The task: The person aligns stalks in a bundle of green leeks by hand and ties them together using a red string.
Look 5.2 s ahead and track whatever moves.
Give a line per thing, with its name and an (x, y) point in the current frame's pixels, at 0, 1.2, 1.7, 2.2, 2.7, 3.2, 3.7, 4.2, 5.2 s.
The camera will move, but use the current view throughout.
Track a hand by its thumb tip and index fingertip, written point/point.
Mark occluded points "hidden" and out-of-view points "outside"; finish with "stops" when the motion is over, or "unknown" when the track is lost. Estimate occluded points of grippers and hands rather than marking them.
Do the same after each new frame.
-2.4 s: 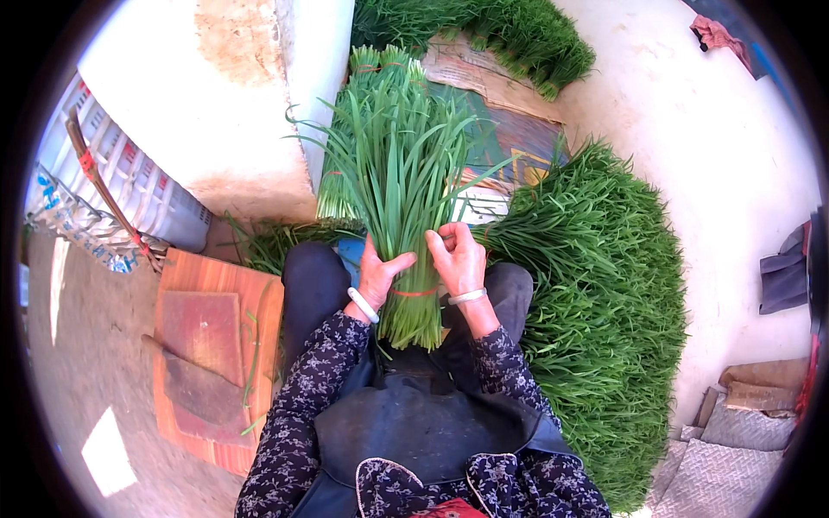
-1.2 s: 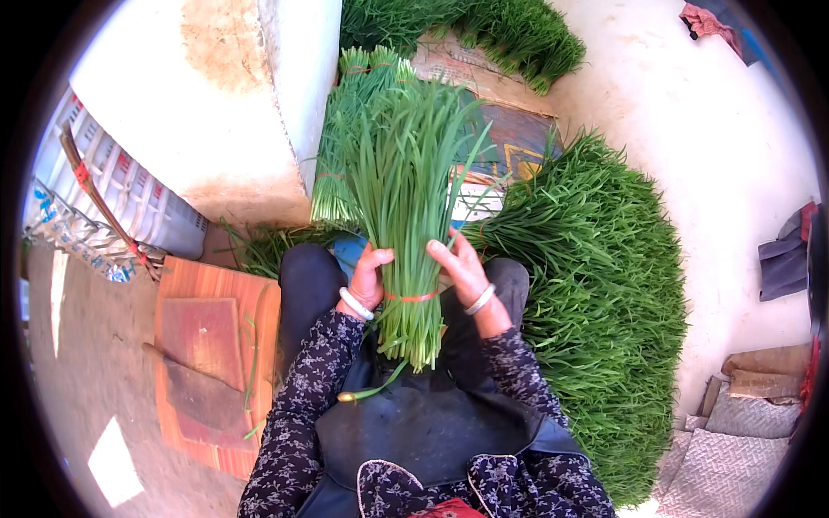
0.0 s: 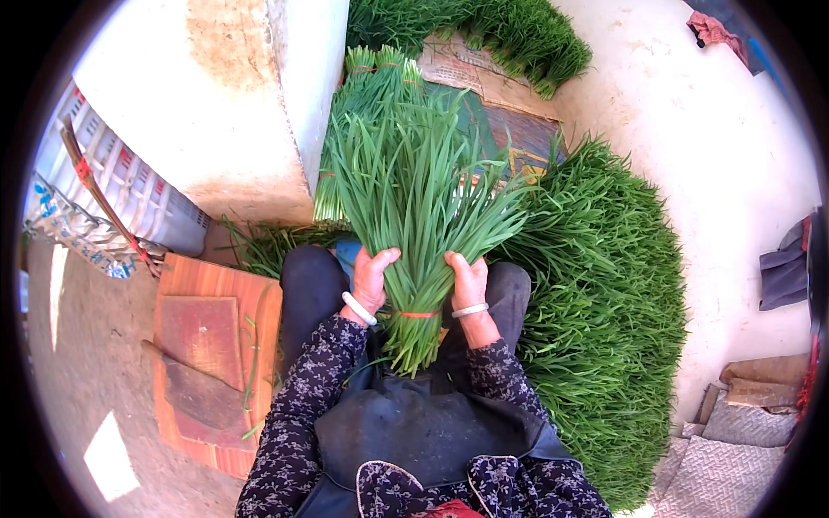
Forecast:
bundle of green leeks tied with red string: (418, 236) (422, 243) (437, 246) (436, 246) (443, 232) (442, 245) (445, 245) (442, 246) (451, 243)
left hand: (395, 250)/(395, 232) (403, 250)/(411, 243) (417, 250)/(426, 241) (422, 250)/(431, 241) (431, 253)/(437, 247) stops
right hand: (448, 253)/(453, 239) (442, 257)/(454, 239) (465, 225)/(450, 212) (459, 219)/(448, 211) (436, 242)/(426, 234) (450, 227)/(446, 212) (438, 190)/(444, 185) (439, 191)/(447, 191) (476, 221)/(476, 214)

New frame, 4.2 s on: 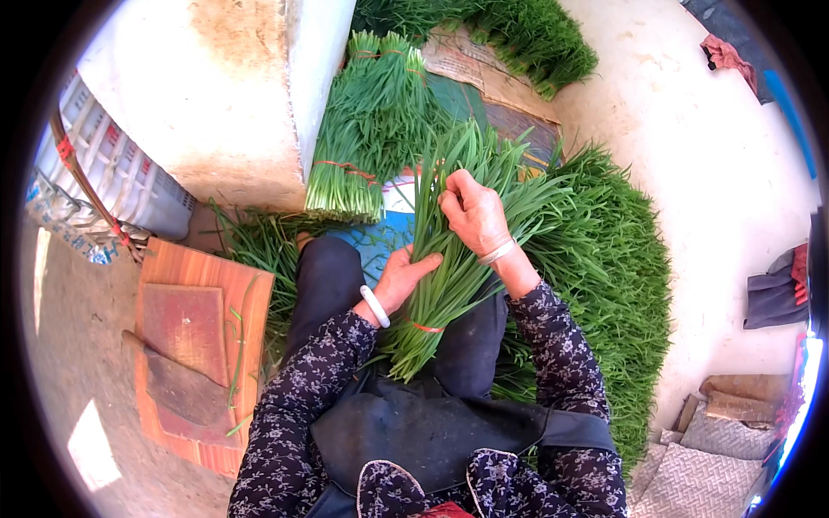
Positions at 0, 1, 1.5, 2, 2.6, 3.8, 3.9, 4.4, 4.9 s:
bundle of green leeks tied with red string: (443, 246) (453, 244) (455, 239) (450, 246) (458, 242) (458, 243) (458, 243) (456, 242) (422, 227)
left hand: (439, 256)/(444, 246) (435, 252)/(440, 246) (443, 267)/(443, 247) (433, 261)/(439, 244) (439, 268)/(444, 249) (440, 266)/(446, 248) (440, 267)/(446, 249) (436, 264)/(441, 246) (388, 225)/(402, 213)
right hand: (447, 191)/(455, 191) (483, 225)/(484, 218) (444, 262)/(447, 257) (485, 214)/(485, 197) (501, 137)/(486, 117) (480, 143)/(473, 139) (487, 132)/(484, 127) (496, 116)/(497, 120) (492, 249)/(501, 222)

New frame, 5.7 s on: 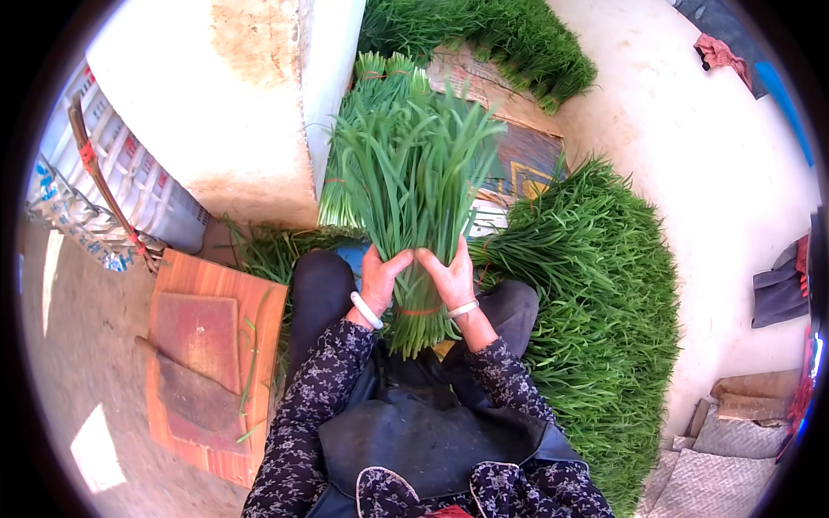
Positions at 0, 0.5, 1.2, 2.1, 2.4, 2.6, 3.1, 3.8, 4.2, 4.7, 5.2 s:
bundle of green leeks tied with red string: (416, 227) (424, 237) (433, 241) (450, 252) (451, 253) (452, 253) (446, 257) (454, 251) (457, 256) (458, 260) (449, 253)
left hand: (408, 251)/(404, 232) (417, 259)/(412, 239) (428, 269)/(427, 249) (435, 278)/(435, 256) (436, 279)/(437, 258) (436, 278)/(438, 258) (437, 279)/(438, 261) (435, 277)/(436, 256) (433, 284)/(434, 262) (437, 288)/(441, 268) (435, 282)/(438, 261)
right hand: (421, 253)/(445, 227) (484, 244)/(499, 228) (450, 216)/(447, 209) (476, 175)/(476, 171) (472, 199)/(467, 189) (469, 204)/(470, 198) (463, 223)/(459, 215) (492, 193)/(492, 184) (487, 197)/(486, 189) (488, 221)/(490, 217) (488, 240)/(488, 222)

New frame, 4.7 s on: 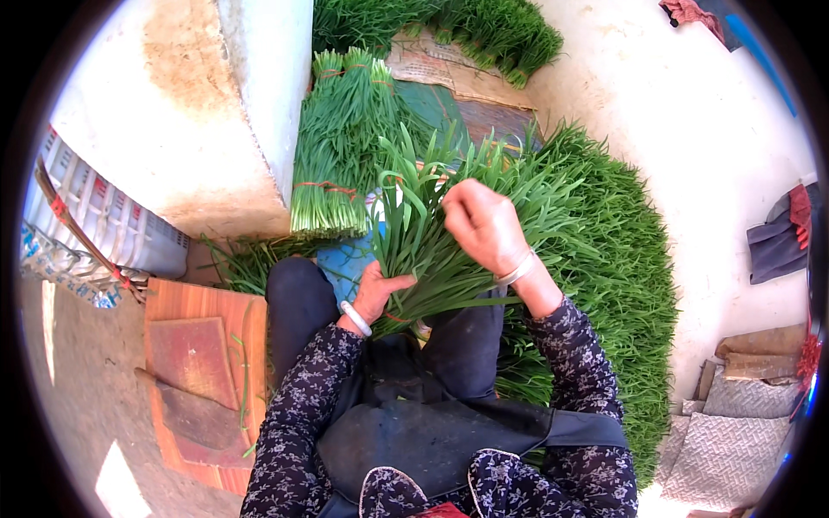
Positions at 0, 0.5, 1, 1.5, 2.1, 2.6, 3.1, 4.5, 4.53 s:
bundle of green leeks tied with red string: (431, 249) (421, 243) (416, 230) (424, 239) (445, 256) (401, 208) (385, 232) (378, 262) (378, 261)
left hand: (414, 280)/(415, 259) (411, 273)/(411, 252) (407, 268)/(406, 247) (412, 272)/(412, 252) (413, 282)/(415, 261) (375, 218)/(380, 202) (354, 227)/(373, 220) (349, 255)/(369, 250) (349, 255)/(369, 250)
right hand: (450, 205)/(451, 201) (449, 226)/(445, 208) (430, 252)/(436, 249) (442, 217)/(440, 199) (433, 178)/(431, 158) (519, 226)/(527, 206) (535, 240)/(540, 229) (461, 383)/(454, 380) (470, 373)/(461, 369)

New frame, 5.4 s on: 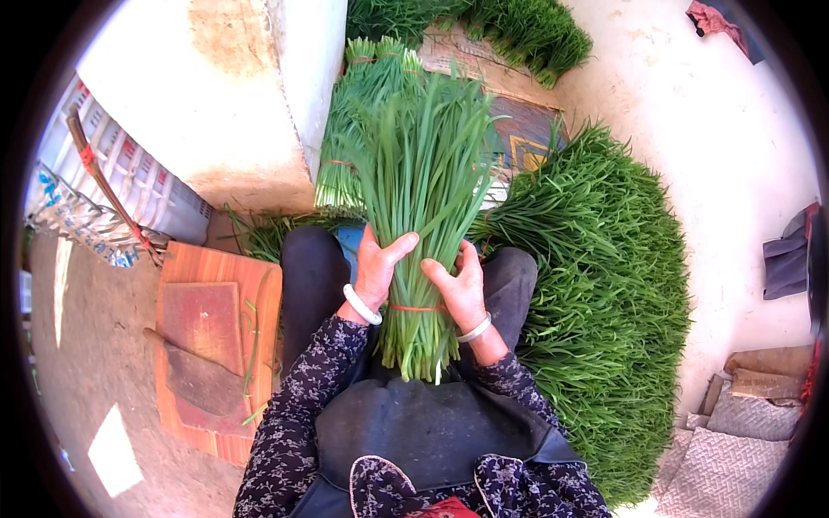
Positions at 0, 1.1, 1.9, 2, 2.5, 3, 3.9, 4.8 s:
bundle of green leeks tied with red string: (417, 227) (436, 235) (443, 230) (444, 232) (426, 241) (400, 223) (384, 205) (371, 177)
left hand: (410, 236)/(403, 213) (421, 234)/(414, 208) (439, 236)/(423, 206) (440, 235)/(421, 205) (417, 228)/(409, 206) (378, 198)/(381, 191) (351, 179)/(364, 173) (329, 145)/(353, 141)
right hand: (425, 262)/(445, 237) (456, 256)/(461, 237) (489, 195)/(480, 188) (487, 195)/(482, 191) (525, 204)/(535, 196) (448, 325)/(449, 319) (425, 313)/(435, 309) (465, 287)/(471, 262)

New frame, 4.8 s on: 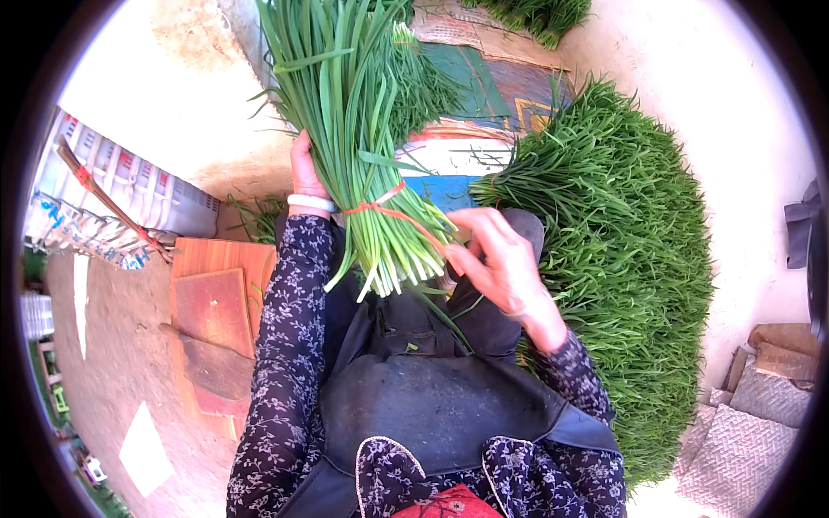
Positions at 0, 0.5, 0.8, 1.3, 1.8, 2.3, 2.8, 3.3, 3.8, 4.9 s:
bundle of green leeks tied with red string: (356, 149) (348, 159) (358, 166) (381, 176) (366, 156) (394, 146) (407, 173) (366, 176) (364, 175) (356, 173)
left hand: (309, 124)/(334, 116) (301, 139)/(323, 130) (316, 143)/(342, 136) (346, 155)/(365, 150) (326, 137)/(338, 131) (378, 104)/(362, 88) (364, 192)/(415, 196) (332, 194)/(401, 182) (330, 196)/(387, 185) (318, 199)/(387, 201)
right hand: (452, 251)/(457, 224) (484, 352)/(483, 347) (465, 246)/(466, 215) (423, 220)/(420, 205) (480, 351)/(483, 346) (395, 206)/(412, 152) (439, 203)/(416, 198) (435, 246)/(445, 241) (415, 250)/(419, 246) (420, 257)/(418, 240)

